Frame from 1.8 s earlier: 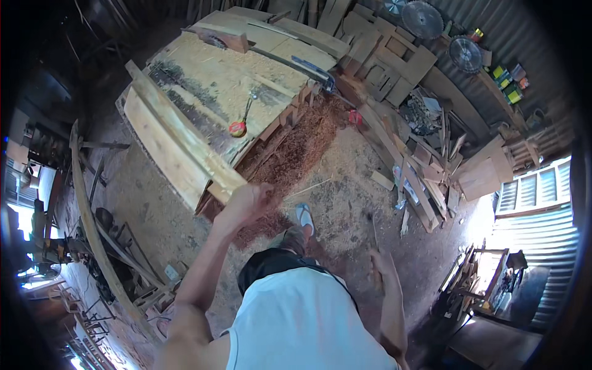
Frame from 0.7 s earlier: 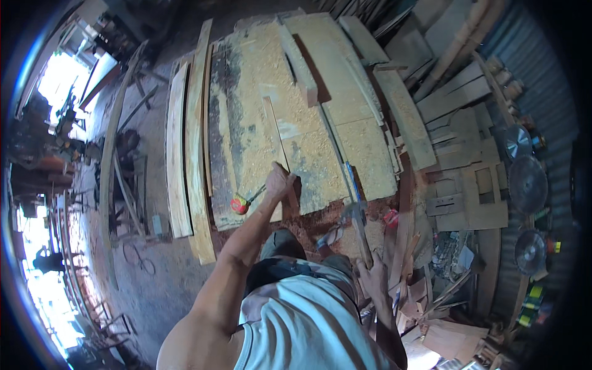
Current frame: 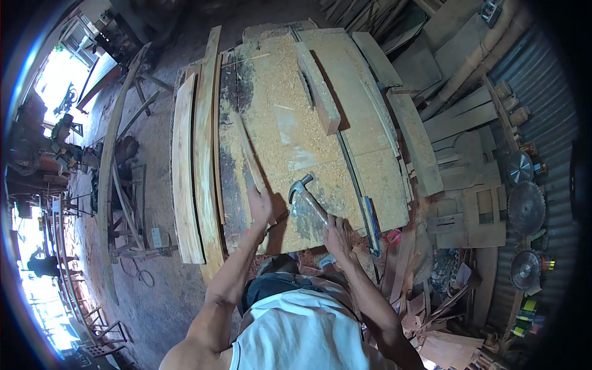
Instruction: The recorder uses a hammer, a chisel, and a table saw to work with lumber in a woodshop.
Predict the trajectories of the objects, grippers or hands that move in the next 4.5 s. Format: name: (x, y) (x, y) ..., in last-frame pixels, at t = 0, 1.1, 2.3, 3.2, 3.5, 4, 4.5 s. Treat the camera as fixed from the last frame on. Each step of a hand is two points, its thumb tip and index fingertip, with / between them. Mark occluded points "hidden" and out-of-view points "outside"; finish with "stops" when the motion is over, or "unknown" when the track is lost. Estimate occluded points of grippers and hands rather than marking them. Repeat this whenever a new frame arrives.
claw hammer with wooden handle: (312, 201) (305, 205) (305, 205) (311, 202) (345, 223) (302, 156) (307, 153)
left hand: (265, 187)/(260, 183) (280, 170)/(272, 160) (377, 175)/(369, 161) (264, 187)/(256, 176) (319, 148)/(315, 139) (299, 183)/(288, 170) (300, 183)/(288, 171)
right hand: (325, 231)/(332, 217) (352, 283)/(351, 282) (366, 281)/(365, 282) (326, 234)/(332, 226) (349, 256)/(354, 252) (309, 183)/(316, 175) (316, 176)/(325, 161)

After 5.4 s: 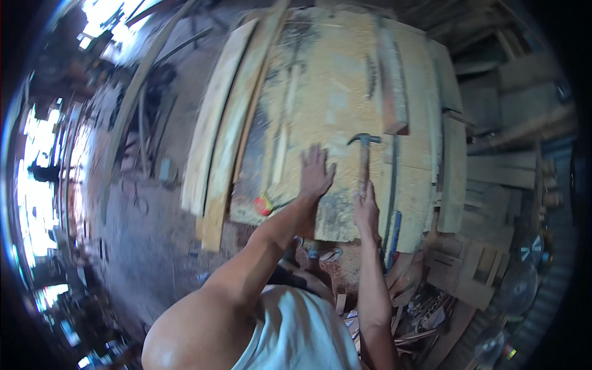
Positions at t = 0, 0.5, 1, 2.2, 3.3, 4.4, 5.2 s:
claw hammer with wooden handle: (364, 165) (350, 190) hidden hidden (351, 193) stops
thin pale wood strip: (286, 125) (288, 112) (359, 128) hidden (373, 335) (380, 88) (402, 189)
left hand: (333, 166)/(322, 150) (292, 145)/(283, 137) (335, 165)/(328, 153) (348, 133)/(340, 118) (304, 113)/(299, 102) (319, 135)/(305, 122) (330, 136)/(317, 122)
right hand: (356, 193)/(369, 183) (351, 213)/(361, 197) (349, 181)/(358, 163) (345, 165)/(361, 165) (345, 343)/(342, 340) (377, 124)/(384, 117) (398, 256)/(406, 244)

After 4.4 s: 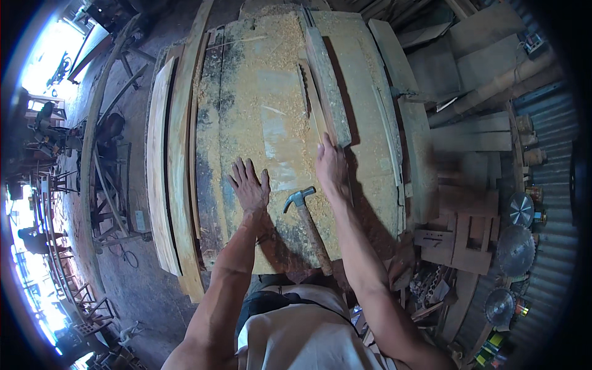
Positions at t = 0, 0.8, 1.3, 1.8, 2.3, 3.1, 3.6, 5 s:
claw hammer with wooden handle: (310, 227) (310, 227) (293, 229) (237, 217) (264, 211) (251, 207) (251, 207) (366, 128)
thin pale wood strip: (315, 106) (360, 219) (312, 218) (314, 194) (318, 144) (316, 128) (318, 141) (314, 118)
left hand: (264, 172)/(247, 160) (276, 171)/(258, 158) (269, 195)/(262, 186) (198, 202)/(197, 194) (236, 185)/(228, 173) (292, 173)/(284, 156) (304, 162)/(295, 144) (317, 139)/(304, 139)
right hand: (322, 148)/(328, 136) (371, 281)/(378, 266) (328, 267)/(334, 255) (327, 246)/(334, 235) (319, 178)/(336, 166) (317, 175)/(326, 168) (279, 231)/(286, 218) (364, 138)/(367, 129)

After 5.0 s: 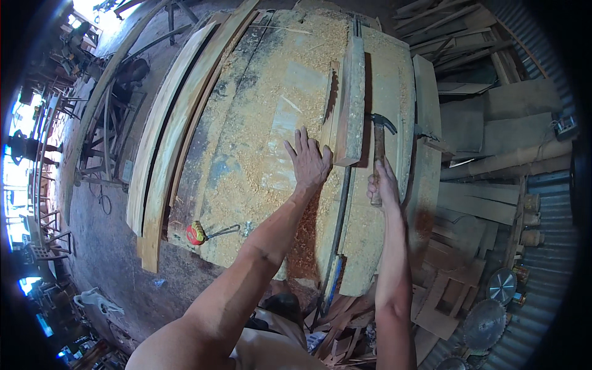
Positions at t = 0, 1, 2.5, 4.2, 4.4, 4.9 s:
claw hammer with wooden handle: (379, 153) (373, 164) (371, 203) (366, 162) stops
thin pale wood strip: (330, 125) (327, 129) (327, 125) hidden (323, 153) (323, 153)
long blue metal bar clamp: (334, 277) (334, 277) (334, 277) (322, 268) stops
left hand: (325, 147)/(313, 143) (319, 148)/(313, 143) (321, 149)/(314, 142) (347, 220)/(352, 211) (364, 201)/(367, 185) (371, 203)/(364, 173)
right hand: (374, 162)/(379, 155) (370, 179)/(377, 171) (365, 222)/(370, 212) (314, 328)/(318, 325) (298, 326)/(297, 319) (308, 325)/(303, 325)

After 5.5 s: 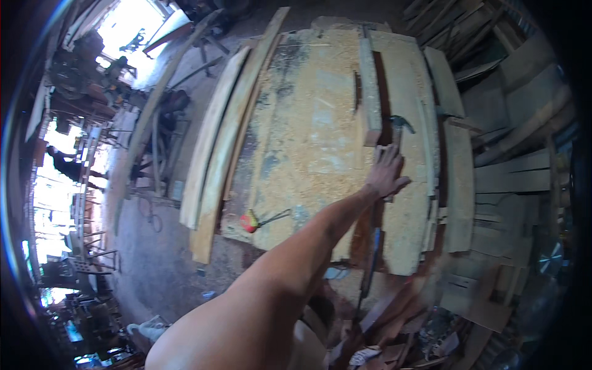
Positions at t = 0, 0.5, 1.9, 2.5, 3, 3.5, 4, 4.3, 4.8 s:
right hand: (350, 322)/(353, 317) (352, 308)/(349, 306) (361, 327)/(356, 323) (361, 317)/(355, 308) (348, 316)/(356, 314) (357, 315)/(348, 316) (359, 313)/(348, 318) (352, 318)/(355, 310) (354, 317)/(346, 309)

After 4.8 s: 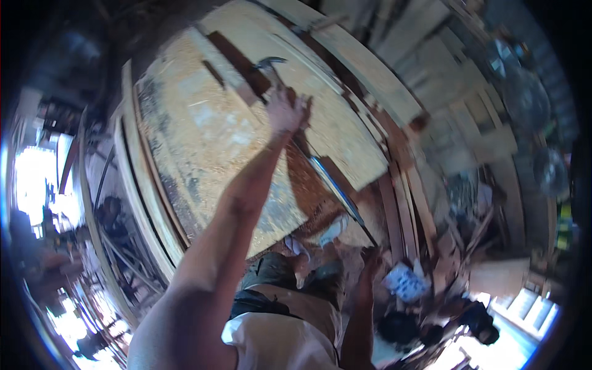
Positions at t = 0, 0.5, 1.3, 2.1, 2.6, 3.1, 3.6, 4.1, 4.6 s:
long blue metal bar clamp: (330, 182) (334, 183) (334, 183) (334, 183) (352, 190) (352, 196) (353, 199) (355, 191) (356, 199)
left hand: (303, 97)/(287, 88) (304, 99)/(287, 89) (220, 120)/(205, 124) stops
right hand: (381, 247)/(369, 247) (387, 241)/(395, 235) (284, 88)/(291, 74) (384, 184)/(392, 173) (394, 249)/(381, 250) (392, 247)/(377, 251) (385, 237)/(383, 246) (385, 246)/(380, 253) (384, 257)/(384, 264)

